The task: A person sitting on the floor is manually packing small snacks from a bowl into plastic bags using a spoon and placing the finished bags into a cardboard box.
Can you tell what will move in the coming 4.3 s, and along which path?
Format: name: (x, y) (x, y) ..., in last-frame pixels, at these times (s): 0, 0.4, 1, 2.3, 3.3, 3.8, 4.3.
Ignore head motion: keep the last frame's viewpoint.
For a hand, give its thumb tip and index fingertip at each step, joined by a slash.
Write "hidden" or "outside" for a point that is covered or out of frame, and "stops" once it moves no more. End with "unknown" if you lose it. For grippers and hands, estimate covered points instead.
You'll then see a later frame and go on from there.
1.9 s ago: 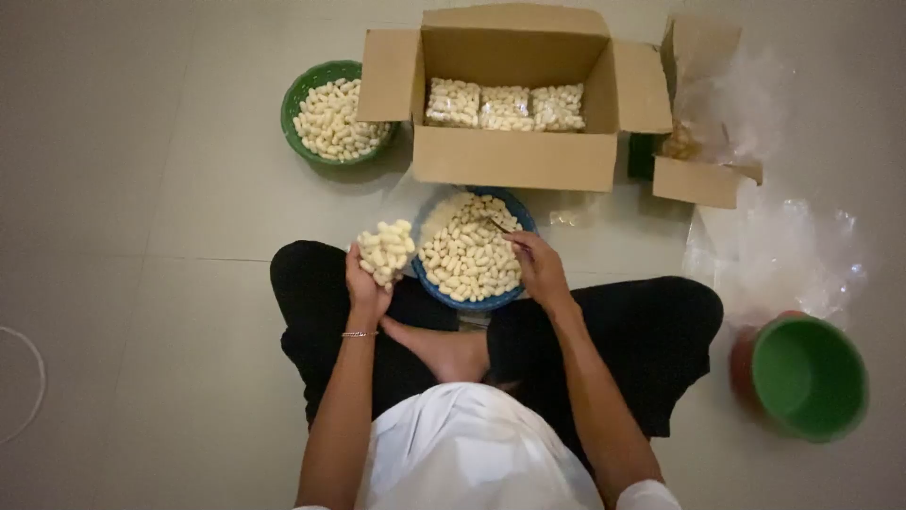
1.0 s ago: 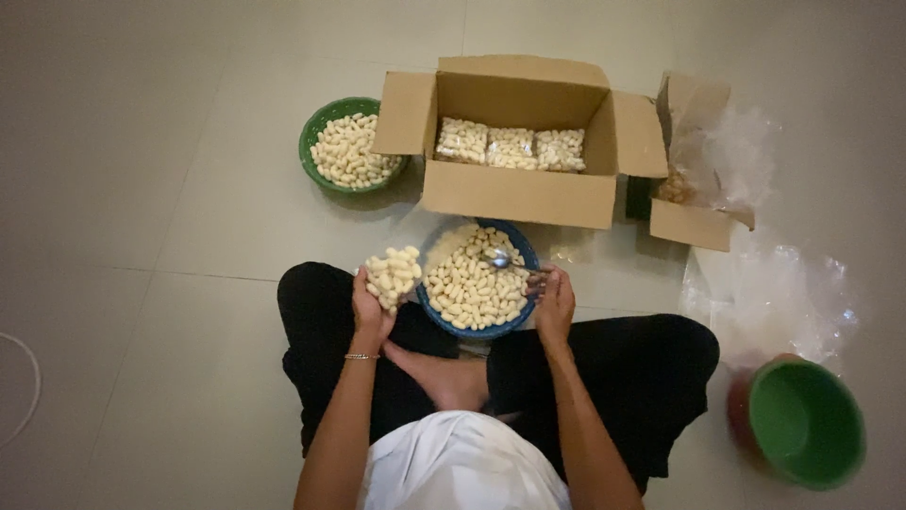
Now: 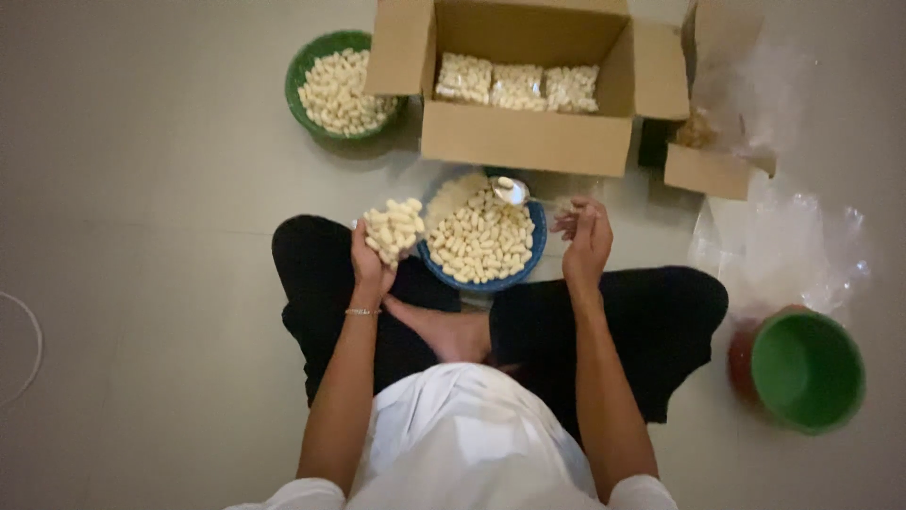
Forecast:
metal spoon: (528, 198) (520, 199) (515, 211) (529, 215) (505, 243) (543, 210) (511, 216)
right hand: (594, 207)/(573, 203) (544, 212)/(532, 207) (559, 223)/(546, 218) (594, 230)/(568, 228) (548, 245)/(533, 240) (578, 232)/(568, 222) (551, 230)/(538, 224)

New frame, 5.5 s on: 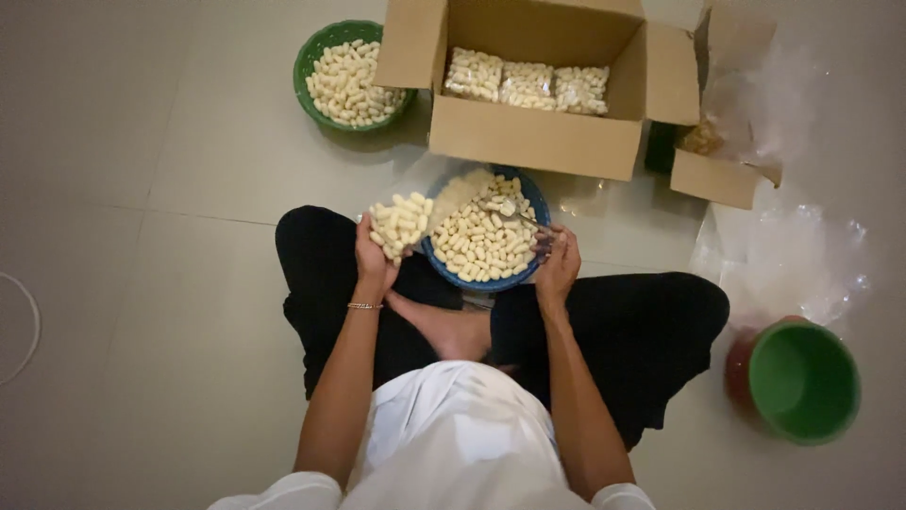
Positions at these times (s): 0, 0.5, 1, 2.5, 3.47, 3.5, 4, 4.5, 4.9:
clear plastic bag of snacks: (413, 213) (415, 213) (417, 215) (414, 217) (408, 214) (409, 216) (421, 219) (427, 225) (409, 216)
metal spoon: (521, 215) (519, 220) (536, 211) (502, 233) (519, 231) (517, 231) (535, 219) (508, 193) (548, 194)
left hand: (365, 209)/(393, 210) (367, 209)/(393, 209) (371, 211)/(396, 211) (381, 214)/(404, 213) (387, 223)/(399, 219) (388, 223)/(400, 219) (398, 228)/(406, 225) (401, 232)/(409, 226) (383, 227)/(396, 226)
right hand: (566, 235)/(554, 226) (557, 237)/(546, 228) (587, 232)/(569, 223) (548, 241)/(534, 233) (557, 248)/(546, 242) (558, 247)/(546, 242) (589, 233)/(572, 226) (571, 188)/(549, 186) (614, 221)/(595, 211)

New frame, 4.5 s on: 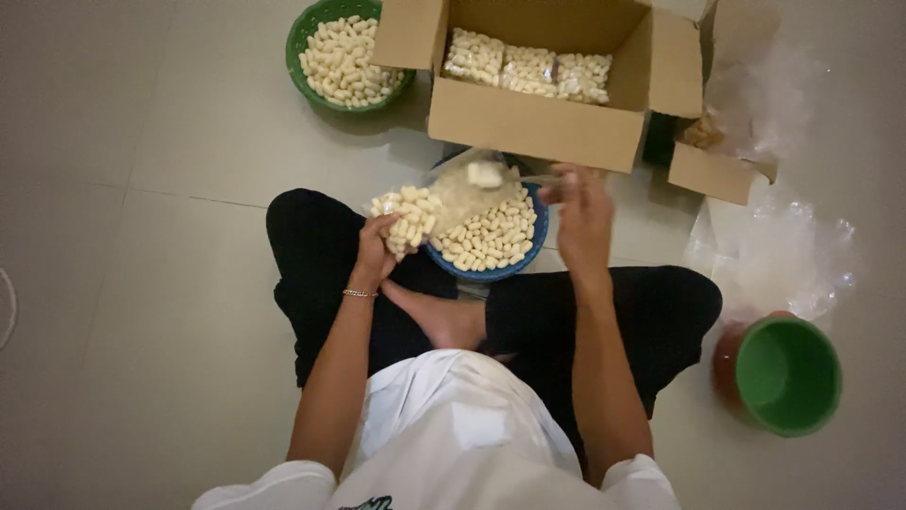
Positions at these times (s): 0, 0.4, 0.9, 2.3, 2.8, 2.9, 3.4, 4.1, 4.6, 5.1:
clear plastic bag of snacks: (423, 210) (406, 200) (410, 201) (422, 204) (414, 204) (414, 203) (412, 202) (412, 198) (406, 196) (398, 189)
metal spoon: (511, 177) (550, 180) (515, 203) (554, 159) (528, 160) (559, 193) (517, 252) (516, 213) (502, 195) (515, 207)
left hand: (397, 216)/(405, 210) (378, 210)/(392, 209) (381, 213)/(392, 209) (394, 217)/(399, 209) (387, 213)/(398, 205) (384, 212)/(396, 208) (383, 211)/(397, 208) (382, 208)/(396, 203) (380, 213)/(391, 205) (372, 210)/(381, 199)
right hand: (576, 173)/(552, 172) (616, 209)/(596, 199) (552, 225)/(540, 215) (629, 175)/(606, 166) (602, 198)/(574, 184) (627, 219)/(604, 208) (563, 245)/(548, 242) (567, 225)/(556, 218) (549, 206)/(533, 201) (560, 221)/(545, 214)

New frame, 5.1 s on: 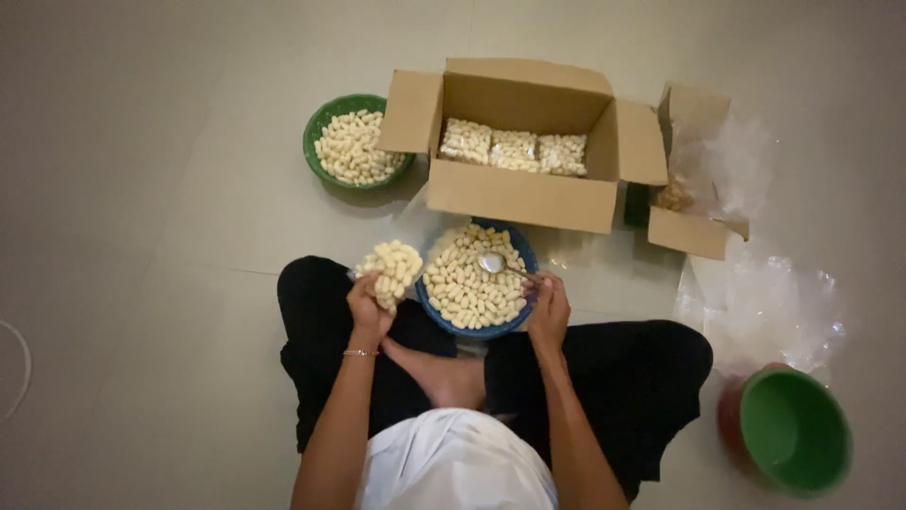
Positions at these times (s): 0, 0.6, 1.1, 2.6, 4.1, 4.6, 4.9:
clear plastic bag of snacks: (401, 255) (402, 255) (401, 261) (405, 263) (421, 271) (415, 270) (413, 265)
metal spoon: (508, 269) (513, 274) (511, 277) (505, 281) (519, 232) (524, 244) (544, 275)
left hand: (377, 275)/(385, 265) (377, 275)/(385, 265) (377, 275)/(387, 267) (380, 275)/(389, 267) (396, 281)/(401, 271) (389, 282)/(398, 277) (385, 277)/(395, 274)
right hand: (550, 280)/(536, 275) (554, 286)/(540, 281) (553, 290)/(543, 285) (552, 288)/(538, 284) (587, 231)/(568, 228) (592, 262)/(572, 254) (585, 304)/(574, 292)

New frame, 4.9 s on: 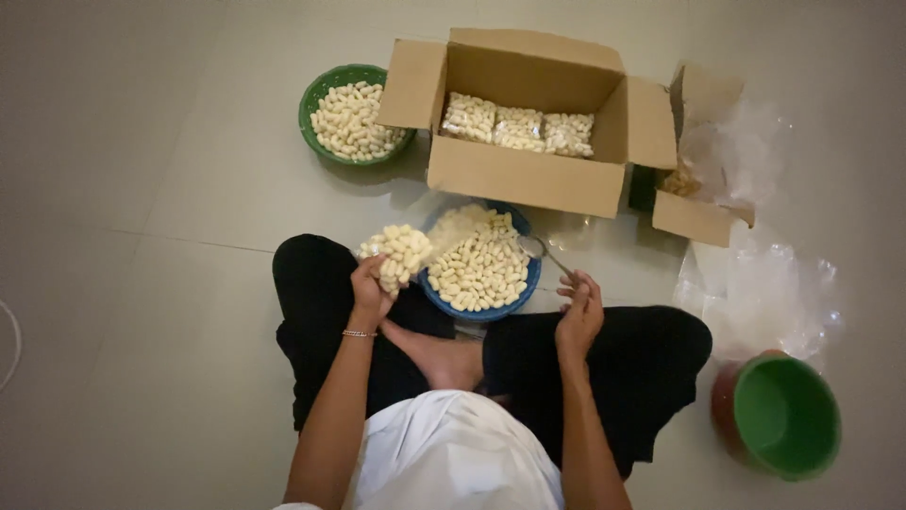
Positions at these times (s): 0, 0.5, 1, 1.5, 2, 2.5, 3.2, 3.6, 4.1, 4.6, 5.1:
clear plastic bag of snacks: (412, 244) (410, 244) (406, 241) (409, 243) (414, 245) (418, 249) (396, 247) (396, 253) (407, 247) stops
metal spoon: (546, 256) (523, 239) (522, 243) (511, 248) (533, 232) (488, 220) (516, 278) (531, 245) (505, 249) (502, 248) (503, 235)
left hand: (383, 255)/(394, 252) (384, 256)/(395, 252) (379, 252)/(392, 247) (380, 252)/(394, 249) (387, 257)/(394, 250) (391, 261)/(398, 252) (350, 242)/(382, 234) (354, 246)/(381, 237) (357, 243)/(389, 234) stops
right hand: (587, 287)/(576, 274) (546, 261)/(536, 248) (553, 264)/(543, 253) (551, 264)/(537, 256) (587, 253)/(567, 245) (544, 222)/(527, 217) (558, 277)/(543, 275) (569, 263)/(556, 253) (543, 265)/(530, 256) (545, 257)/(530, 251) (533, 250)/(521, 242)

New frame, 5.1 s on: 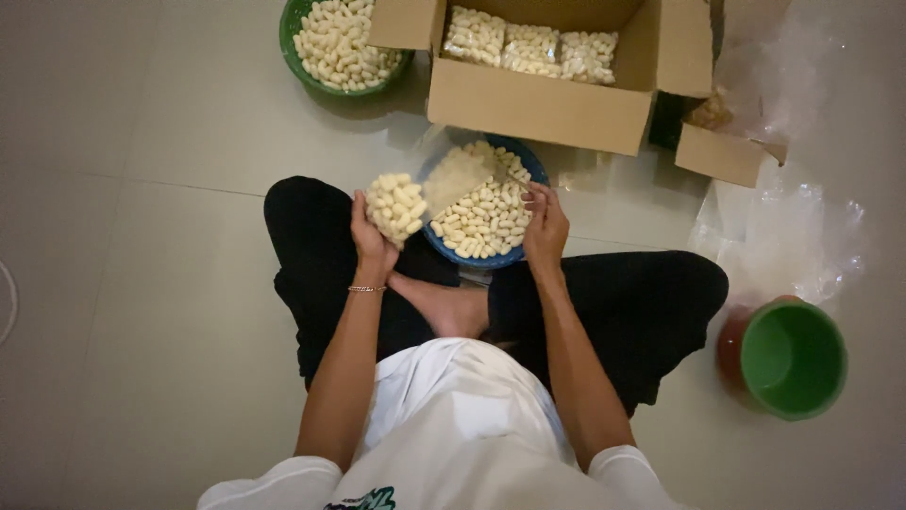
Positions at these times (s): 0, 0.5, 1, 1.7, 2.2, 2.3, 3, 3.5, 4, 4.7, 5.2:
clear plastic bag of snacks: (411, 195) (411, 195) (411, 195) (411, 196) (416, 196) (417, 196) (457, 196) (460, 200) (481, 217) (510, 268) (501, 272)
metal spoon: (512, 177) (510, 184) (507, 188) (508, 194) (531, 188) (541, 180) (517, 163) (524, 207) (513, 200) (492, 188) (492, 188)
left hand: (356, 189)/(390, 180) (358, 187)/(392, 178) (356, 188)/(392, 179) (358, 188)/(389, 180) (363, 185)/(389, 179) (367, 184)/(394, 180) (400, 186)/(427, 179) (409, 215)/(437, 205) (461, 260)/(454, 207) (501, 322)/(496, 244) (502, 326)/(496, 283)
right hand: (545, 193)/(532, 184) (540, 191)/(526, 184) (557, 192)/(538, 188) (550, 193)/(531, 192) (584, 192)/(564, 193) (602, 187)/(578, 186) (568, 171)/(549, 160) (574, 225)/(559, 216) (520, 254)/(544, 211) (510, 265)/(518, 250) (542, 255)/(538, 259)

